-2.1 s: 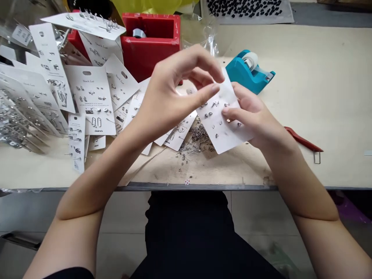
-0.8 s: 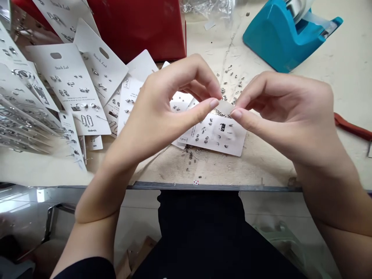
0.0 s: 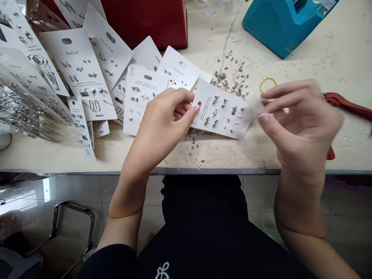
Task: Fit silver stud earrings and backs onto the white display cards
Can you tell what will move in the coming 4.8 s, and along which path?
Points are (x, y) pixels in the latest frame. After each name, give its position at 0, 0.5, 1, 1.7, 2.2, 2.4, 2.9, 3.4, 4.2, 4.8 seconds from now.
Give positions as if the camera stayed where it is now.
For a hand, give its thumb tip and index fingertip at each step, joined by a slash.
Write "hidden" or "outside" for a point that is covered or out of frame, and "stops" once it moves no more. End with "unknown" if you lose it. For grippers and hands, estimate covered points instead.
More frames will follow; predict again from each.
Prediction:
white earring display card: (221, 111) (221, 165) (217, 152) (223, 156) (235, 133) (225, 142) (225, 142) (234, 139) (232, 153) (227, 153)
small piece of clear tape: (253, 111) (230, 172) (230, 158) (235, 161) (248, 139) (238, 148) (242, 148) (251, 145) (245, 148) (222, 152)
left hand: (199, 111)/(197, 106) (186, 167)/(185, 167) (184, 152)/(182, 158) (188, 155)/(189, 159) (197, 139)/(191, 145) (194, 144)/(188, 149) (196, 146)/(188, 149) (199, 147)/(196, 149) (208, 151)/(209, 135) (216, 146)/(213, 150)
right hand: (256, 114)/(261, 119) (239, 176)/(239, 180) (239, 163)/(239, 166) (248, 168)/(247, 170) (255, 145)/(258, 147) (250, 152)/(251, 155) (253, 150)/(256, 154) (259, 150)/(265, 154) (253, 151)/(254, 153) (232, 153)/(231, 156)

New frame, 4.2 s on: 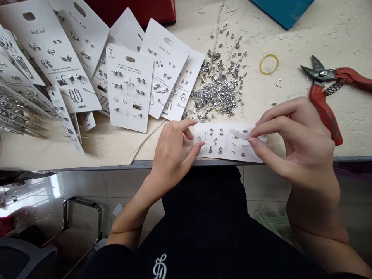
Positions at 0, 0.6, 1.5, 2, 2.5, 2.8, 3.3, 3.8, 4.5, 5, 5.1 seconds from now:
small piece of clear tape: (241, 136) (215, 141) (215, 143) stops
left hand: (202, 141)/(201, 123) (210, 135)/(206, 139) (208, 143)/(208, 133) (207, 141)/(206, 144) (206, 142)/(204, 145) (207, 141)/(204, 145) (206, 142)/(200, 145) (194, 152)/(211, 144) (195, 152)/(209, 147) stops
right hand: (250, 139)/(250, 141) (227, 142)/(226, 145) (225, 142)/(225, 147) (223, 143)/(226, 148) (221, 141)/(227, 148) (220, 142)/(226, 148) (219, 142)/(235, 139) (233, 151)/(220, 144) (231, 149)/(219, 147) stops

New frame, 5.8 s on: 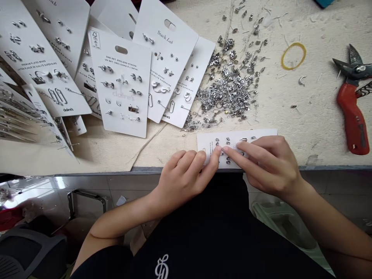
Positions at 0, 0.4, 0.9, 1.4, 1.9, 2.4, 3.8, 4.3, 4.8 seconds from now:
left hand: (202, 159)/(219, 149) (202, 162)/(211, 155) (206, 162)/(220, 154) (199, 158)/(213, 154) (201, 160)/(217, 153) (203, 160)/(220, 155) (204, 157)/(219, 150) (203, 159)/(213, 156) (201, 163)/(208, 157)
right hand: (241, 155)/(227, 149) (243, 154)/(230, 150) (243, 154)/(228, 152) (245, 154)/(234, 155) (243, 154)/(229, 152) (241, 155)/(229, 155) stops

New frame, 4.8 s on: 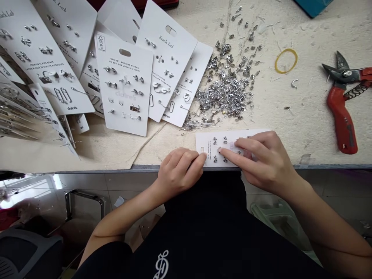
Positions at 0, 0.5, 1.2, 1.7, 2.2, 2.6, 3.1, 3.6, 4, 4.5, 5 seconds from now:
white earring display card: (231, 148) (231, 148) (237, 154) (239, 164) (255, 175) (249, 175) (246, 179) (242, 177) (236, 177) (236, 178) (232, 179)
small piece of clear tape: (220, 150) (220, 150) (237, 157) (231, 158) (233, 156) (232, 163) (227, 165) (222, 165) (220, 167) (219, 168) (220, 172)
left hand: (199, 161)/(205, 155) (193, 159)/(205, 153) (211, 150)/(222, 137) (207, 135)/(214, 122) (204, 137)/(215, 135) (208, 144)/(225, 145) (210, 144)/(219, 149) (207, 143)/(219, 147) (203, 140)/(215, 149) (205, 143)/(218, 150) (205, 144)/(213, 157)
right hand: (237, 153)/(223, 152) (240, 151)/(225, 151) (250, 162)/(251, 114) (252, 140)/(233, 152) (244, 141)/(257, 162) (248, 145)/(257, 176) (243, 147)/(265, 179) (239, 145)/(261, 179) (237, 148)/(259, 181) (237, 149)/(247, 178) (236, 155)/(257, 183)

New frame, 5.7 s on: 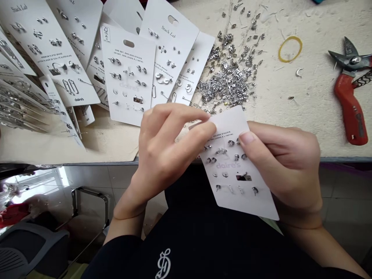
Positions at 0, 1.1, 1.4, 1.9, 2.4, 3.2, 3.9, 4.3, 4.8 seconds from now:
white earring display card: (234, 164) (239, 161) (245, 157) (243, 159) (241, 162) (249, 158) (249, 162) (250, 166) (246, 161)
small piece of clear tape: (221, 152) (219, 149) (224, 145) (223, 147) (219, 150) (226, 146) (226, 148) (226, 151) (226, 153)
left hand: (205, 131)/(212, 133) (213, 118)/(196, 132) (206, 121)/(203, 128) (216, 124)/(199, 130) (222, 127)/(196, 132) (208, 133)/(209, 134) (220, 140)/(213, 141) (215, 140)/(211, 145) (215, 147)/(213, 148)
right hand: (237, 134)/(256, 165) (225, 126)/(268, 149) (233, 122)/(265, 151) (230, 125)/(271, 150) (220, 128)/(252, 151) (235, 122)/(252, 151) (233, 129)/(274, 150) (229, 135)/(264, 153) (238, 132)/(270, 157)

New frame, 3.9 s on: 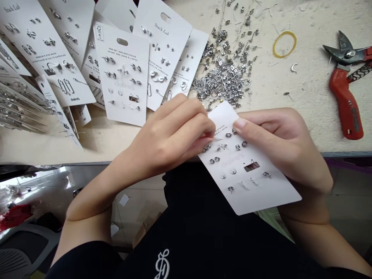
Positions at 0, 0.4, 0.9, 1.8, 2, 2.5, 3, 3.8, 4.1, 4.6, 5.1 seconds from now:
white earring display card: (243, 158) (244, 162) (240, 157) (229, 143) (223, 135) (214, 136) (213, 133) stops
small piece of clear tape: (220, 144) (220, 147) (220, 149) (225, 148) (222, 139) (218, 120) (217, 120) (214, 121) stops
left hand: (214, 136)/(207, 137) (209, 137)/(206, 142) (210, 144)/(207, 144) (214, 157)/(217, 165) (213, 139)/(218, 144) (215, 116)/(211, 121) (211, 112)/(212, 118) (186, 115)/(183, 119) (174, 129)/(176, 133) (169, 135)/(171, 138) (175, 133)/(170, 132)
right hand: (227, 125)/(267, 145) (222, 131)/(257, 148) (231, 128)/(263, 152) (250, 137)/(241, 148) (244, 130)/(246, 98) (225, 119)/(222, 116) (221, 116)/(220, 120) (223, 115)/(220, 119) (220, 112)/(220, 118) (219, 114)/(220, 116) (216, 116)/(221, 115)

